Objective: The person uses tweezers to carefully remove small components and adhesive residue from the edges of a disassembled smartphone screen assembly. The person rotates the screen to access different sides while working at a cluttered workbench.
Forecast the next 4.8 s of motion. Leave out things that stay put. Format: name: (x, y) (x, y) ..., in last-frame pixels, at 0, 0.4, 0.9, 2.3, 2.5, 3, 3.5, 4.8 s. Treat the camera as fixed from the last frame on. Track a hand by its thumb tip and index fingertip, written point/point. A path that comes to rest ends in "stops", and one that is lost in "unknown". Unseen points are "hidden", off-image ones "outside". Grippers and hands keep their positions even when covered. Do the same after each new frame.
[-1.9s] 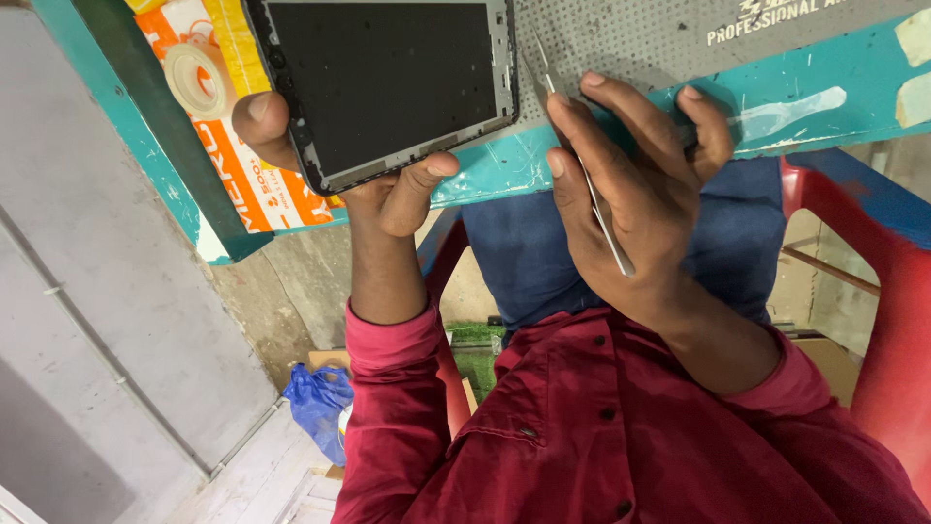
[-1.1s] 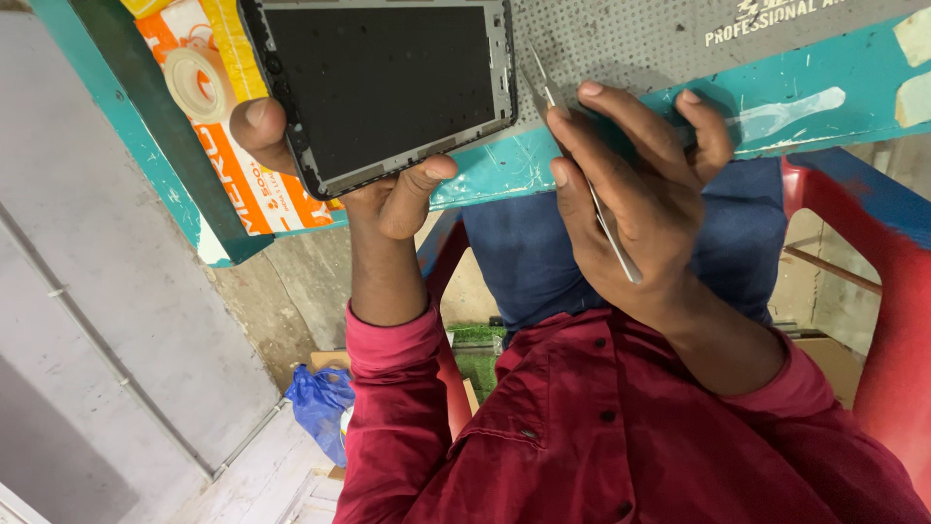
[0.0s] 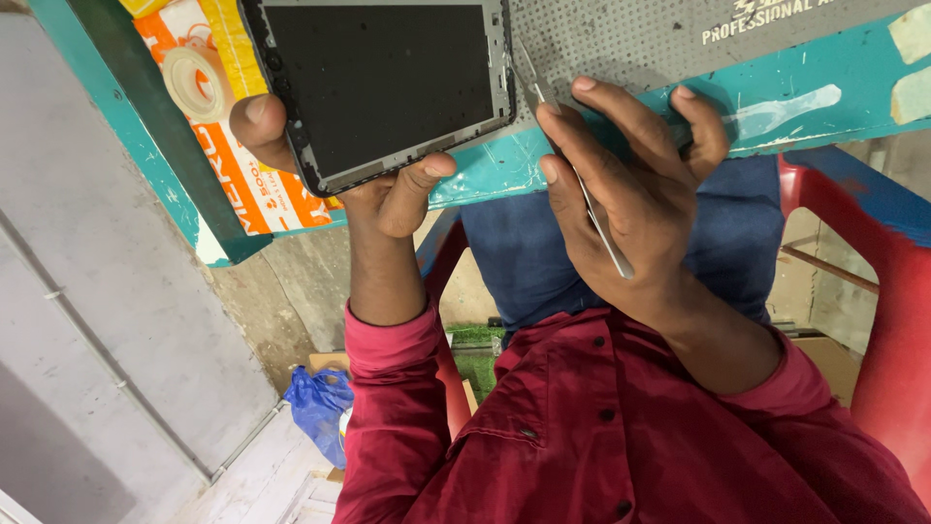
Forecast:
metal tweezers: (577, 173) (572, 168) (567, 168) (571, 175) (569, 176) (566, 172) (551, 154) (572, 170)
left hand: (453, 158)/(292, 103) (453, 156)/(285, 102) (454, 151)/(285, 106) (455, 165)/(410, 95) (452, 157)/(315, 97) (453, 158)/(368, 84) (456, 156)/(298, 100) (458, 150)/(297, 98)
right hand: (536, 156)/(543, 111) (534, 146)/(541, 104) (533, 148)/(538, 110) (541, 156)/(545, 123) (540, 152)/(543, 119) (539, 150)/(540, 114) (526, 129)/(522, 86) (545, 138)/(538, 109)

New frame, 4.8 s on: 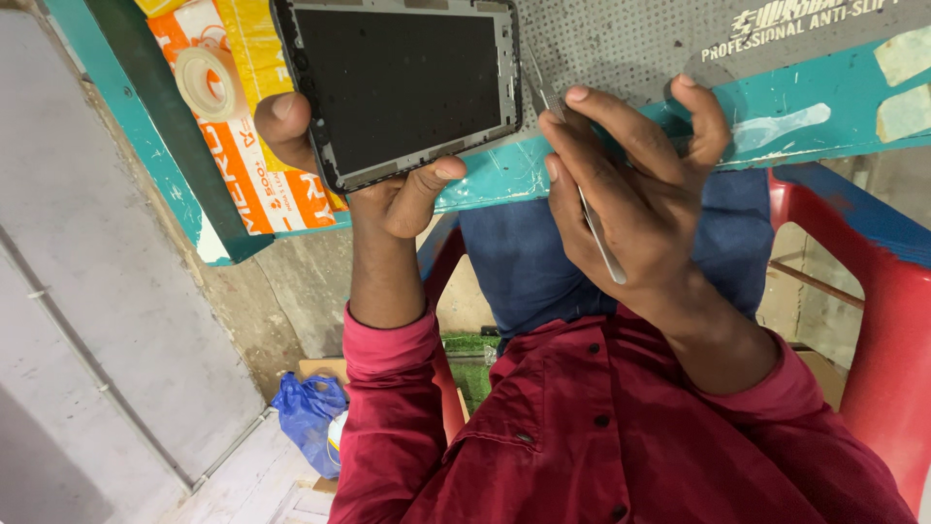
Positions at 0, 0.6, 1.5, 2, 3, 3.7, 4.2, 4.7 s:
black smartphone screen frame: (399, 84) (398, 83) (397, 87) (394, 86) (205, 290) (78, 333) (129, 244) (135, 240)
metal tweezers: (577, 180) (574, 160) (574, 173) (562, 153) (448, 61) stops
left hand: (463, 157)/(307, 101) (470, 163)/(315, 100) (464, 161)/(313, 106) (458, 164)/(316, 107) (95, 400)/(95, 209) outside/(36, 162) (10, 349)/(85, 88) (112, 373)/(126, 85)
right hand: (550, 148)/(545, 120) (550, 131)/(546, 92) (550, 146)/(542, 109) (541, 127)/(532, 80) (534, 124)/(530, 76) (376, 112)/(448, 125) (444, 154)/(461, 153) (457, 142)/(485, 128)

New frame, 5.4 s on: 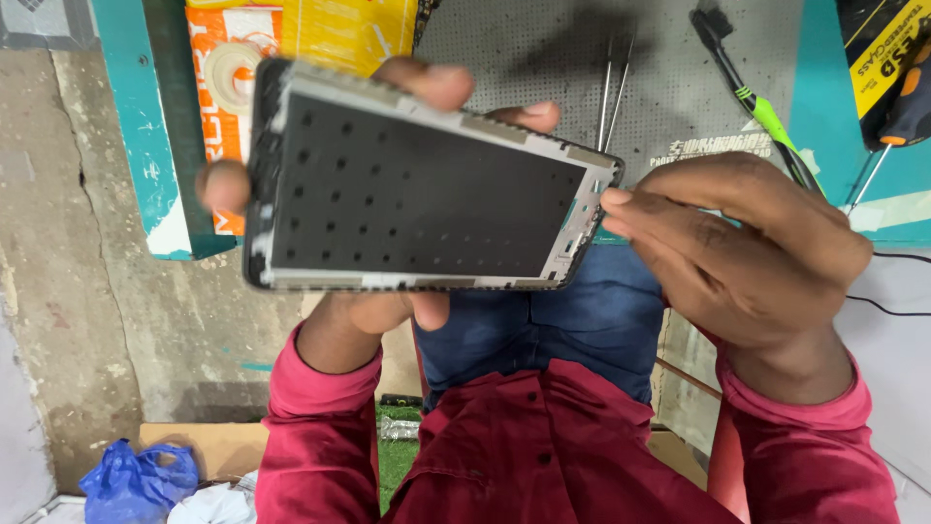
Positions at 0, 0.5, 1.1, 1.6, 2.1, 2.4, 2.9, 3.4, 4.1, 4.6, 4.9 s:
black smartphone screen frame: (425, 194) (473, 156) (429, 173) (417, 177) (412, 171) (426, 169) (455, 186) (464, 189) (454, 188) (425, 186) (411, 183)
left hand: (386, 290)/(453, 68) (466, 248)/(399, 27) (409, 256)/(433, 59) (385, 267)/(424, 73) (389, 267)/(372, 97) (389, 263)/(384, 125) (399, 244)/(390, 61) (402, 235)/(385, 50) (380, 238)/(374, 65) (355, 239)/(339, 76) (344, 247)/(316, 79)
right hand: (602, 211)/(617, 198) (580, 234)/(581, 242) (581, 214)/(616, 220) (612, 212)/(645, 207) (594, 189)/(609, 197) (563, 272)/(567, 263) (566, 288)/(581, 282) (565, 281)/(580, 272) (584, 258)/(601, 258) (607, 230)/(622, 224) (608, 184)/(613, 184)

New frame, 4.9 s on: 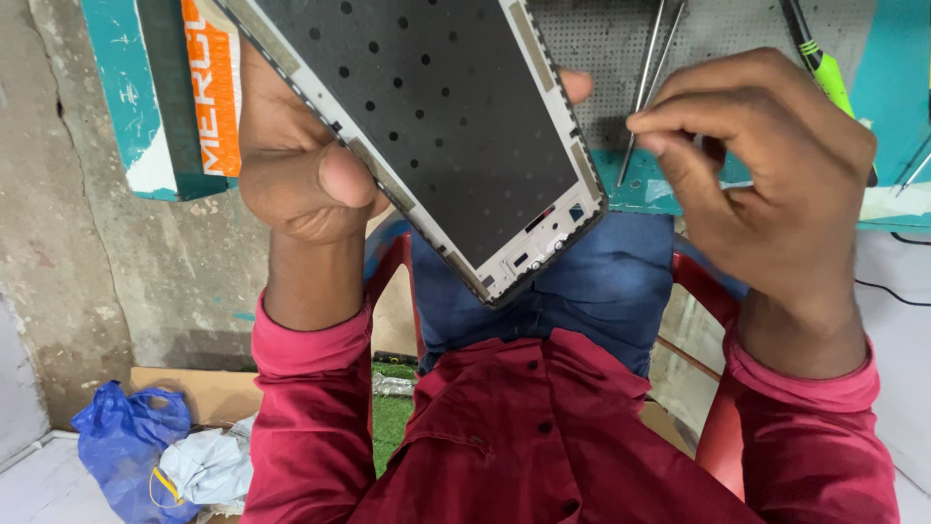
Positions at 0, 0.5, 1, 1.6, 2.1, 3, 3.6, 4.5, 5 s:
black smartphone screen frame: (429, 114) (431, 108) (460, 109) (444, 101) (430, 108) (493, 152) (484, 122) (526, 101) (529, 96)
left hand: (348, 182)/outside (348, 179)/outside (377, 180)/outside (402, 224)/(385, 32) (401, 237)/(380, 46) (472, 247)/(409, 38) (452, 215)/outside (492, 239)/outside (493, 247)/outside
right hand: (654, 132)/(659, 133) (651, 139)/(677, 149) (603, 259)/(624, 228) (601, 204)/(642, 173) (619, 191)/(635, 184) (609, 226)/(613, 209) (627, 189)/(619, 177) (658, 168)/(659, 160) (659, 174)/(664, 157)

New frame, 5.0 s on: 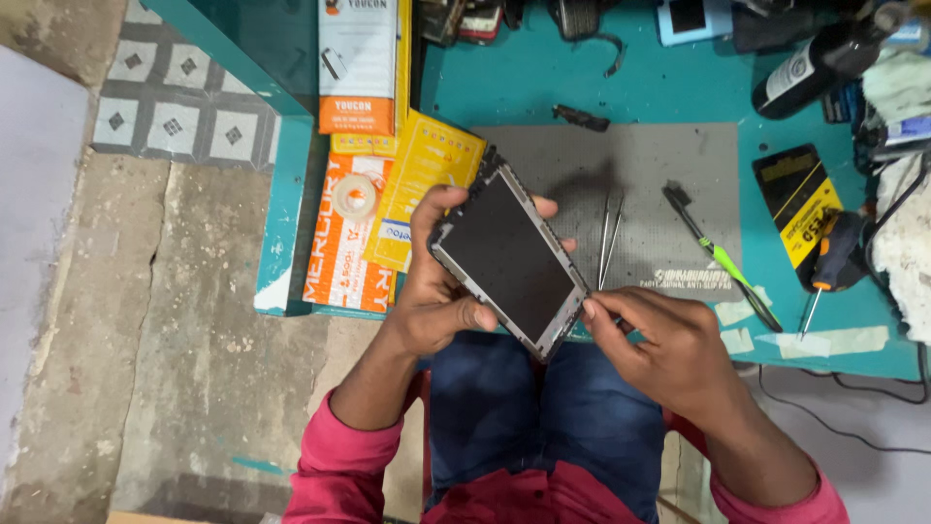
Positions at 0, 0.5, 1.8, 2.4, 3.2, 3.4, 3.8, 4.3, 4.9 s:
black smartphone screen frame: (509, 258) (485, 240) (501, 254) (506, 264) (486, 257) (476, 255) stops
left hand: (493, 326)/(462, 184) (469, 315)/(426, 172) (470, 269)/(465, 169) (465, 270)/(480, 177) (451, 277)/(434, 167) (440, 279)/(427, 169) (440, 277)/(438, 160) (444, 288)/(462, 190) (449, 295)/(468, 191)
right hand: (589, 311)/(590, 301) (595, 300)/(591, 304) (567, 353)/(584, 342) (580, 344)/(586, 344) (582, 349)/(601, 311) (596, 300)/(590, 293) (585, 314)/(603, 285) (595, 298)/(598, 278) (632, 276)/(600, 265)

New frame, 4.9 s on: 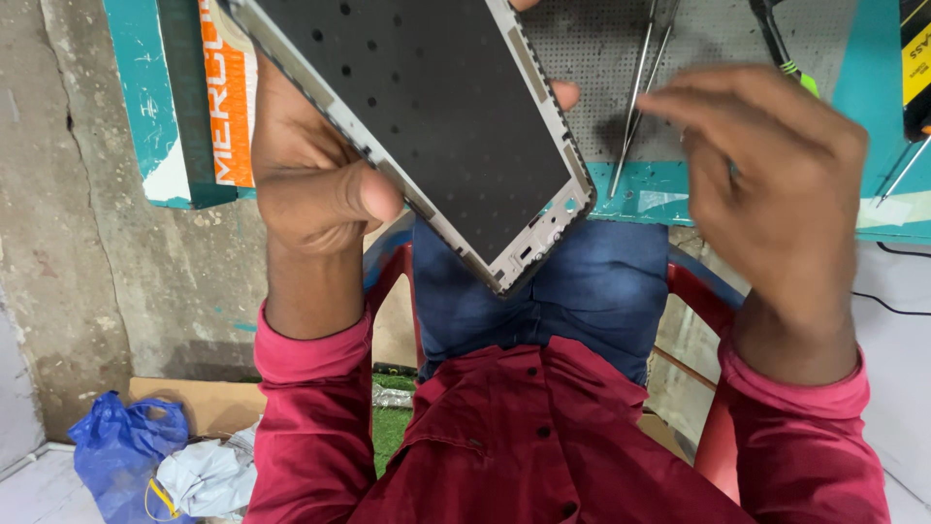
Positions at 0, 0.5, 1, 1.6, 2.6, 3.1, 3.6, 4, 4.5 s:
black smartphone screen frame: (429, 111) (486, 78) (531, 73) (522, 85) (509, 95) stops
metal tweezers: (636, 102) (654, 132) (771, 125) (702, 134) (681, 136) (690, 141) (682, 139) (674, 139) (683, 142)
left hand: (387, 199)/outside (501, 180)/outside (536, 197)/(495, 42) (539, 169)/(527, 15) (538, 186)/(518, 46) (537, 189)/(516, 44) (535, 190)/(516, 42) (533, 189)/(515, 48) (541, 188)/(520, 44)
right hand: (697, 127)/(651, 111) (669, 129)/(635, 113) (703, 148)/(726, 124) (627, 156)/(630, 125) (605, 153)/(618, 114) (615, 153)/(619, 115) (610, 152)/(619, 112) (603, 150)/(611, 110) (610, 157)/(617, 122)

